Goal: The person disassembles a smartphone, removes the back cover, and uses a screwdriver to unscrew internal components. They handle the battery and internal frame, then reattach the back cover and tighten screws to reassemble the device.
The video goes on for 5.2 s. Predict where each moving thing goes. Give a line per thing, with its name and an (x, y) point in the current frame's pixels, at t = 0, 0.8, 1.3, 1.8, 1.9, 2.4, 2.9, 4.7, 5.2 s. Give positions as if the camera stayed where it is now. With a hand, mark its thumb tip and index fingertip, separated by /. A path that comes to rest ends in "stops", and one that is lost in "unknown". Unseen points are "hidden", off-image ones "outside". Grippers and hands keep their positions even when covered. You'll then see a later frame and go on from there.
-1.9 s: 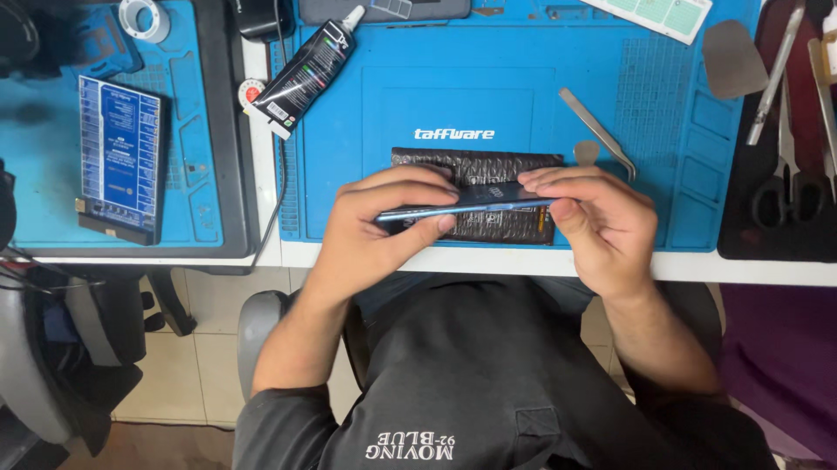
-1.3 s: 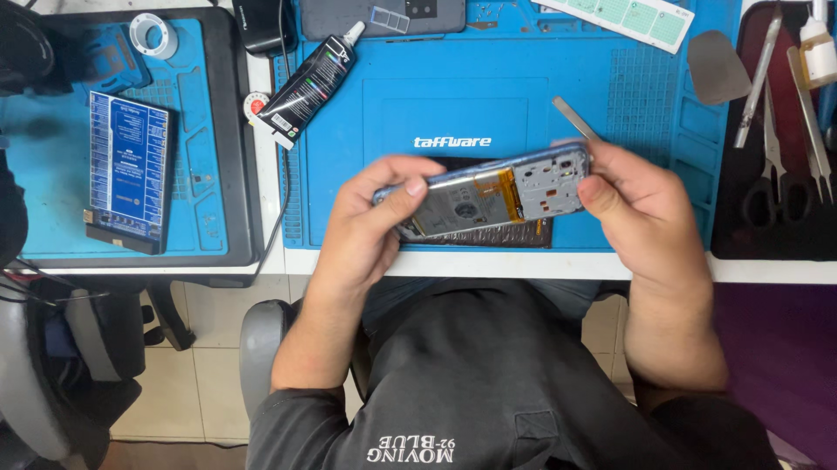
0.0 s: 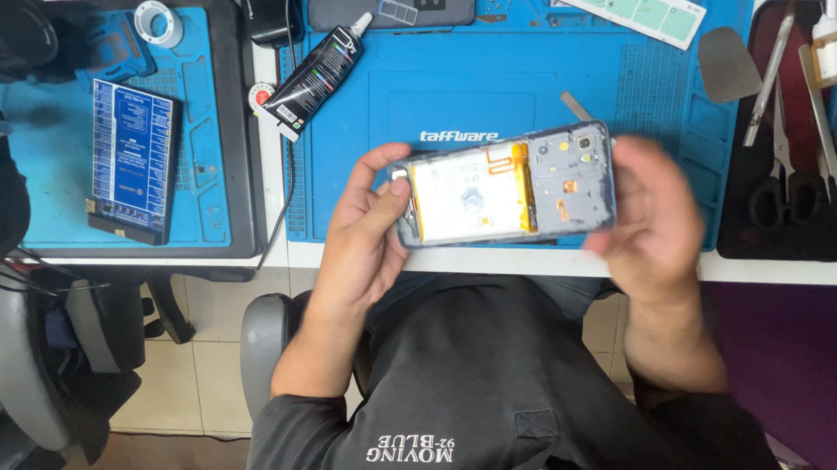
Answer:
blue smartphone without back cover: (501, 187) (466, 210) (455, 223) (460, 211) (482, 198) (512, 224) (518, 188) (485, 183) (617, 137)
left hand: (396, 185)/(404, 155) (436, 218)/(437, 204) (447, 231)/(432, 212) (432, 234)/(413, 180) (416, 206)/(391, 139) (458, 236)/(492, 211) (465, 224)/(421, 137) (431, 183)/(428, 138) unknown
right hand: (583, 223)/(630, 142) (500, 226)/(495, 208) (487, 227)/(471, 209) (510, 219)/(506, 194) (522, 209)/(526, 175) (522, 240)/(541, 201) (550, 192)/(577, 167) (516, 232)/(515, 158) (697, 154)/(575, 143)

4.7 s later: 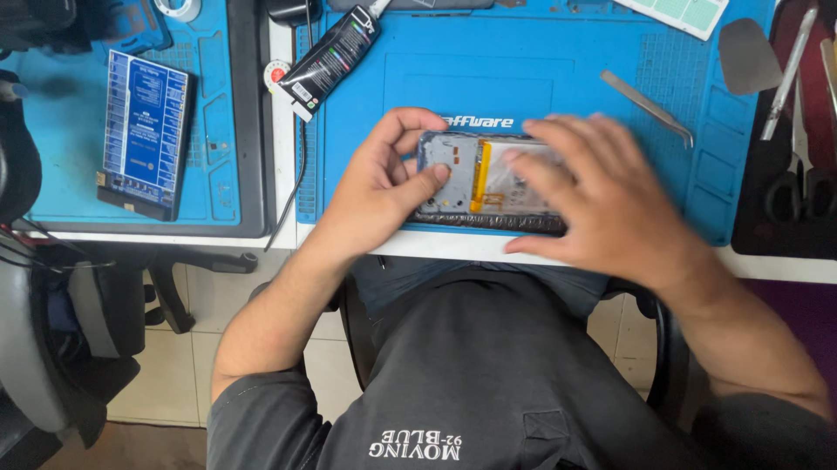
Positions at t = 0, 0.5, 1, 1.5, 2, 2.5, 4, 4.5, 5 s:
blue smartphone without back cover: (497, 176) (632, 133) (642, 150) (622, 173) (598, 168) (578, 192) (497, 177) (519, 184) (519, 184)
small SIM card tray: hidden hidden outside (577, 120) (552, 113) hidden hidden hidden hidden
right hand: (527, 225)/(532, 148) (716, 146)/(592, 135) (714, 151)/(607, 148) (691, 155)/(584, 144) (673, 162)/(554, 153) (651, 171)/(535, 175) unknown

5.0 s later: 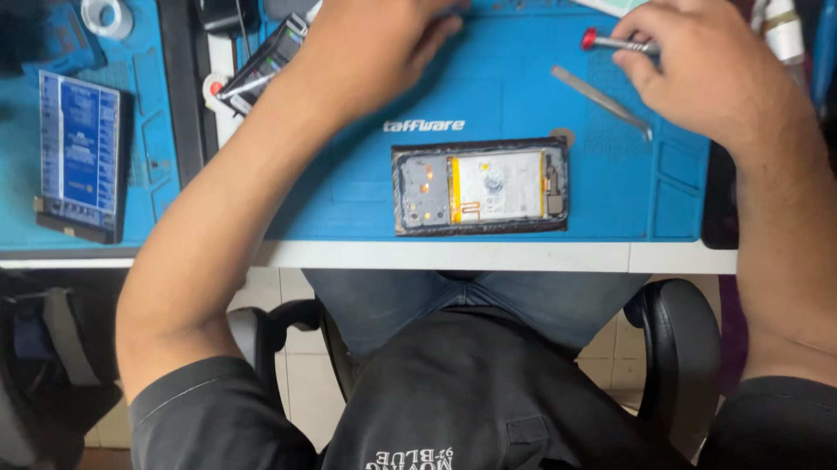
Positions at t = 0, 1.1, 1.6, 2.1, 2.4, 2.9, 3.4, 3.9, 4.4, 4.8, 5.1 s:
blue smartphone without back cover: (481, 188) (502, 143) (504, 126) (504, 131) (509, 136) (510, 138) (508, 144) (509, 150) stops
left hand: (446, 40)/(451, 20) (458, 142)/(461, 106) (488, 92)/(494, 57) (491, 97)/(496, 65) (494, 108)/(498, 76) (496, 110)/(499, 79) (498, 120)/(498, 89) (496, 124)/(502, 98) (491, 121)/(505, 92) (489, 125)/(500, 102) (488, 129)/(500, 102)
right hand: (622, 65)/(626, 40) (533, 155)/(490, 123) (554, 106)/(536, 98) (551, 124)/(539, 120) (555, 131)/(540, 125) (553, 137)/(540, 127) (554, 141)/(542, 131) (553, 149)/(543, 142) (549, 151)/(541, 143) (546, 154)/(541, 150) (549, 155)/(543, 151)

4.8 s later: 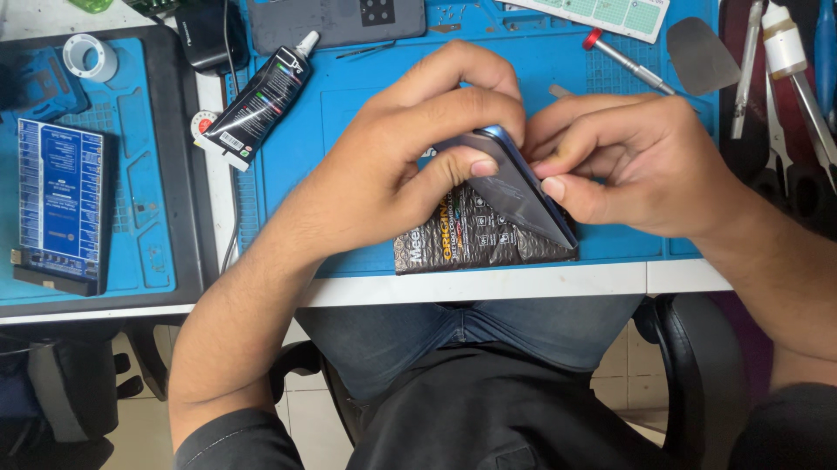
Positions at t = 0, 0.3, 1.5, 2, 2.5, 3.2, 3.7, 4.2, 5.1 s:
blue smartphone without back cover: (510, 185) (509, 186) (451, 251) (447, 255) (458, 263) (468, 281) stops
silver screwdriver with red cap: (632, 64) (632, 64) (632, 64) (632, 64) (632, 64) (595, 152) (616, 141) (600, 163) (598, 168)
curved metal tweezers: (558, 91) (558, 91) (558, 91) (558, 91) (558, 91) (558, 91) (600, 140) (598, 150) (596, 180)
left hand: (494, 166)/(504, 143) (494, 170)/(505, 142) (407, 281)/(443, 270) (409, 308)/(450, 282) (414, 304)/(433, 233) (402, 97)/(417, 77) unknown

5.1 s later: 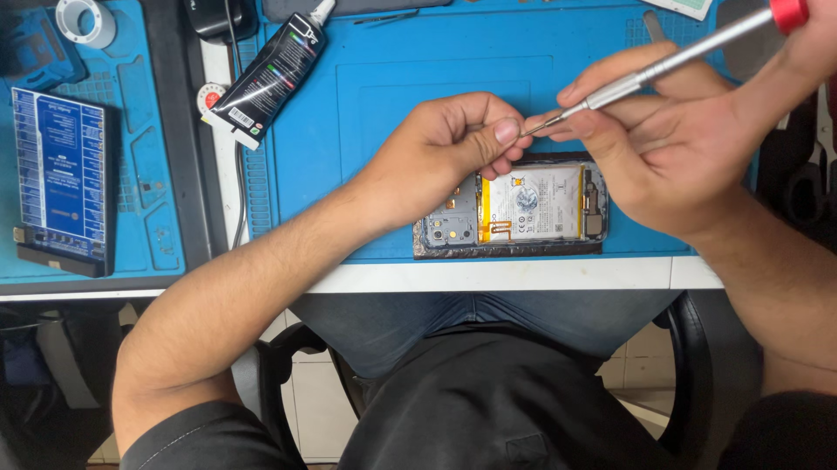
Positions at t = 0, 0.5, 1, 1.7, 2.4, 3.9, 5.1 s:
silver screwdriver with red cap: (660, 68) (628, 90) (526, 170) (509, 190) (519, 143) (541, 86) (507, 156)
left hand: (510, 126)/(523, 148) (505, 118)/(519, 125) (480, 69)/(476, 78) (436, 148)/(421, 140) (444, 205)/(437, 199) (461, 156)/(447, 149) (346, 98)/(376, 80)
right hand: (590, 111)/(788, 20) (558, 125)/(662, 11) (508, 199)/(555, 125) (501, 215)/(505, 184) (491, 176)/(569, 74) (511, 111)/outside (497, 161)/(504, 129)

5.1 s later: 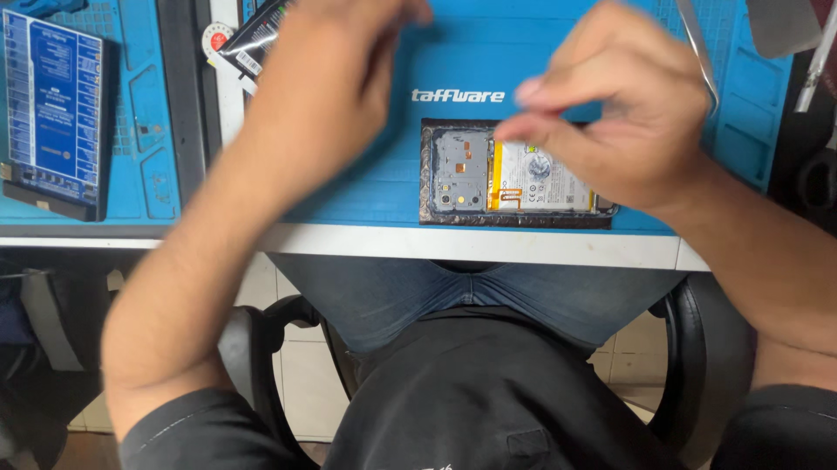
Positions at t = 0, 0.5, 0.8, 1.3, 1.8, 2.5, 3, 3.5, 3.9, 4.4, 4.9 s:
blue smartphone without back cover: (523, 171) (523, 171) (523, 171) (525, 167) (553, 144) outside (619, 6) (612, 8) (614, 12) (615, 13) outside
silver screwdriver with red cap: (543, 111) (525, 123) (563, 51) (658, 12) stops
right hand: (526, 122)/(541, 83) (510, 117)/(522, 80) (556, 77)/outside (564, 178)/(569, 79) (581, 182)/(593, 71) (599, 118)/outside (601, 111)/outside (607, 123)/outside (600, 130)/outside (612, 115)/outside (607, 84)/(642, 47)

